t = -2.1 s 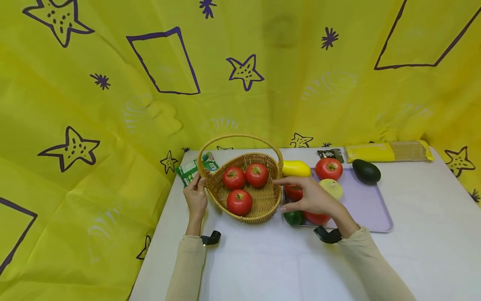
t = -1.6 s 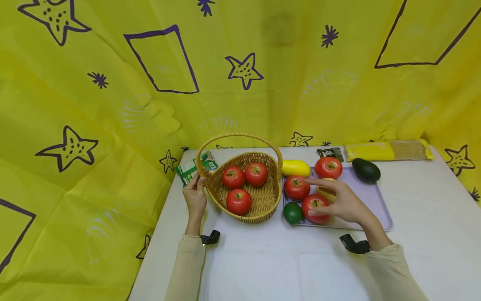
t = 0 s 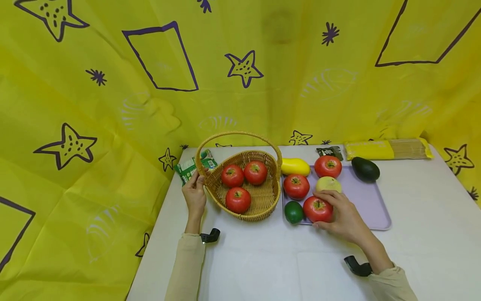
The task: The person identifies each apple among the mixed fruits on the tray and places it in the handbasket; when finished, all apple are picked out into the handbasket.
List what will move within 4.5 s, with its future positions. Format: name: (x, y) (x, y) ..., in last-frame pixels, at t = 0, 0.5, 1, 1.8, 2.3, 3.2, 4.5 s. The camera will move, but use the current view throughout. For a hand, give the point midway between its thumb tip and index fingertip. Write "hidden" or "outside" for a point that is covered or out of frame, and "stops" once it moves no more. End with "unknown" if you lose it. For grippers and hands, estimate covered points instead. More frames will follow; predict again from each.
red apple: (318, 209) (320, 209) (322, 205) (307, 197) (293, 194) (268, 191) (256, 190)
right hand: (318, 211) (321, 211) (326, 205) (310, 194) (295, 193) (269, 191) (257, 189)

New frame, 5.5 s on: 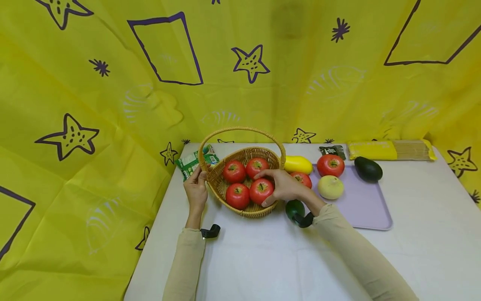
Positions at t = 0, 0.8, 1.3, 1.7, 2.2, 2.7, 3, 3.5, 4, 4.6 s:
right hand: (261, 192) (260, 196) (261, 193) (278, 186) (303, 173) (301, 180) (300, 182) (299, 184) (300, 183) (301, 176)

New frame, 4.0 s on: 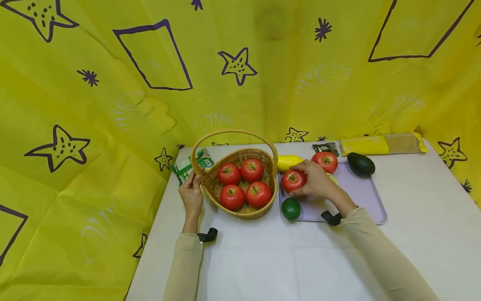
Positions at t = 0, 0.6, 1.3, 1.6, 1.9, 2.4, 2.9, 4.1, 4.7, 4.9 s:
red apple: (294, 181) (293, 175) (289, 174) (285, 176) (278, 178) (261, 179) (247, 176) (224, 177) (217, 177) (215, 177)
right hand: (293, 182) (293, 174) (290, 172) (287, 175) (280, 177) (261, 177) (246, 175) (223, 176) (217, 175) (215, 176)

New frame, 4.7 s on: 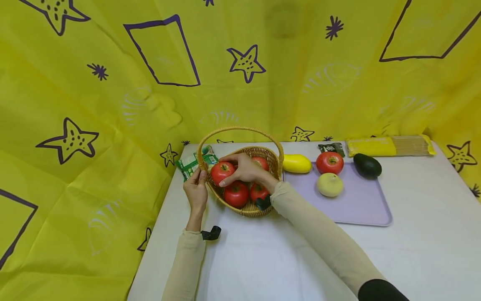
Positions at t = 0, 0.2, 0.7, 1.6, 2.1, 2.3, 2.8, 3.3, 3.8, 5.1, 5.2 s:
right hand: (222, 172) (221, 173) (218, 175) (220, 174) (226, 172) (233, 175) (265, 181) (304, 164) (329, 153) (331, 158) (331, 159)

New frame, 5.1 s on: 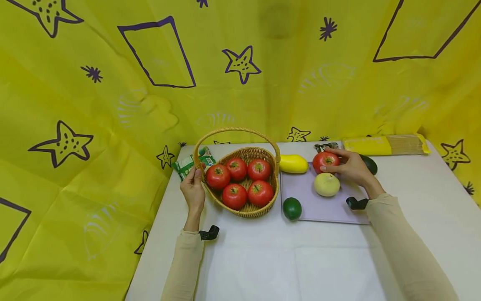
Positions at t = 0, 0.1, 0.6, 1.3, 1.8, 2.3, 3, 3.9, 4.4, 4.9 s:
red apple: (325, 163) (326, 163) (325, 162) (321, 153) (308, 160) (297, 167) (275, 175) (253, 179) (246, 179) (243, 176)
right hand: (328, 158) (327, 159) (328, 156) (327, 148) (314, 154) (303, 162) (280, 171) (254, 175) (248, 175) (244, 172)

